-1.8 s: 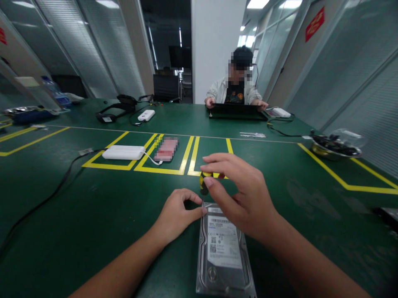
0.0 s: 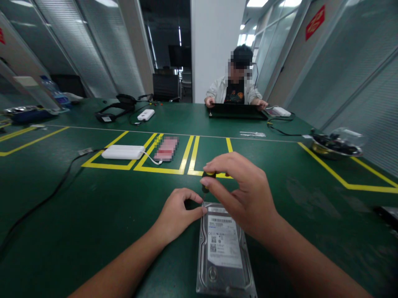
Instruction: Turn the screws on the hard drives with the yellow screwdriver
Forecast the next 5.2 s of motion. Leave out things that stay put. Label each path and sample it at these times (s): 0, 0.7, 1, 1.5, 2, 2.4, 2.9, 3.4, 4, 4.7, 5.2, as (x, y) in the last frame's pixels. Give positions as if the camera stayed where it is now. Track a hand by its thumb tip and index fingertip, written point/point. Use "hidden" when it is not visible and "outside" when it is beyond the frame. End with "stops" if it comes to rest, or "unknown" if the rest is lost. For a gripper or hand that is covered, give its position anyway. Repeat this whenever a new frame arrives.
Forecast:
right hand: (206, 179)/(204, 174) (209, 178)/(203, 175) (208, 178)/(203, 176) (208, 178)/(205, 175) (208, 178)/(212, 179) (211, 177)/(204, 173) (211, 176)/(206, 171) (210, 177)/(205, 169) (208, 178)/(206, 173) (215, 176)/(203, 170) (208, 178)/(205, 175)

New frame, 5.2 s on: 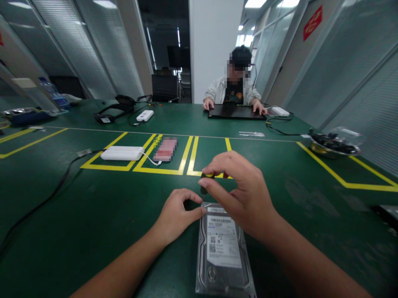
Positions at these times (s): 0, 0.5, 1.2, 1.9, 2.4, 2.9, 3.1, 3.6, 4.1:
yellow and black screwdriver: (205, 186) (206, 185) (207, 186) (207, 188) (207, 186) (207, 180) (232, 164) (300, 200) (279, 210)
left hand: (204, 208)/(201, 203) (204, 208)/(201, 204) (205, 208)/(201, 204) (204, 208)/(200, 204) (204, 208)/(200, 204) (203, 208)/(198, 198) (203, 208)/(197, 197) (203, 213)/(203, 206) outside/(253, 247)
right hand: (206, 178)/(203, 175) (212, 175)/(204, 173) (211, 175)/(208, 174) (204, 178)/(208, 176) (211, 175)/(203, 173) (209, 182)/(203, 163) (236, 169)/(237, 145) (305, 206)/(319, 205) (282, 217)/(283, 211)

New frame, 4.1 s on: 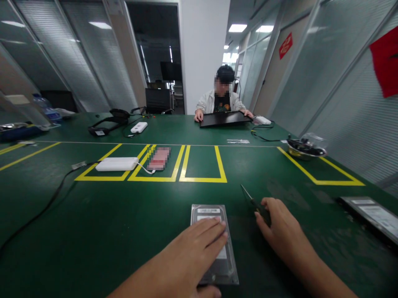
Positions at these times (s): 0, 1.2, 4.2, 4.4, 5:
yellow and black screwdriver: (257, 206) (260, 205) (265, 204) stops
left hand: outside/(233, 237) (215, 286)/(235, 233) (216, 280)/(234, 228) stops

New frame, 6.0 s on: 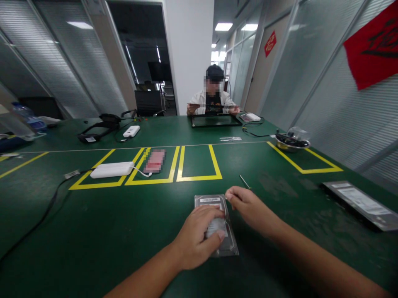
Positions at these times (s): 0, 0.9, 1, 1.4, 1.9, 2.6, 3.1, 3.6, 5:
left hand: (223, 235)/(227, 216) (211, 218)/(217, 217) (209, 216)/(213, 217) (209, 212)/(210, 213) (209, 204)/(212, 205) (218, 192)/(220, 193) (220, 192)/(222, 193) (222, 192)/(224, 193) (216, 205)/(223, 207)
right hand: (226, 193)/(228, 202) (221, 213)/(218, 217) (224, 223)/(217, 217) (222, 251)/(211, 225) (222, 261)/(209, 227) (222, 261)/(209, 228) (221, 261)/(208, 229) (221, 260)/(208, 227) (222, 252)/(211, 230)

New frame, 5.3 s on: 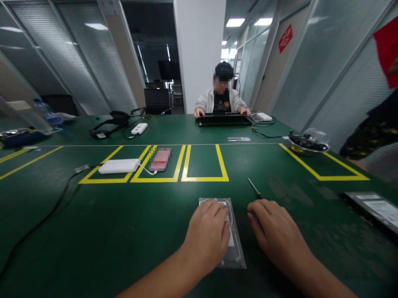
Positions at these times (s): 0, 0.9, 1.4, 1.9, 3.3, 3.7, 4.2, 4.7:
yellow and black screwdriver: (258, 194) (268, 190) (276, 166) (241, 173) (239, 174) (236, 175) stops
right hand: (253, 214)/(250, 214) (273, 194)/(275, 192) (287, 159)/(286, 150) (247, 165)/(249, 156) (243, 168)/(245, 159) (241, 166)/(242, 164) (238, 168)/(237, 166) (237, 168)/(234, 167)

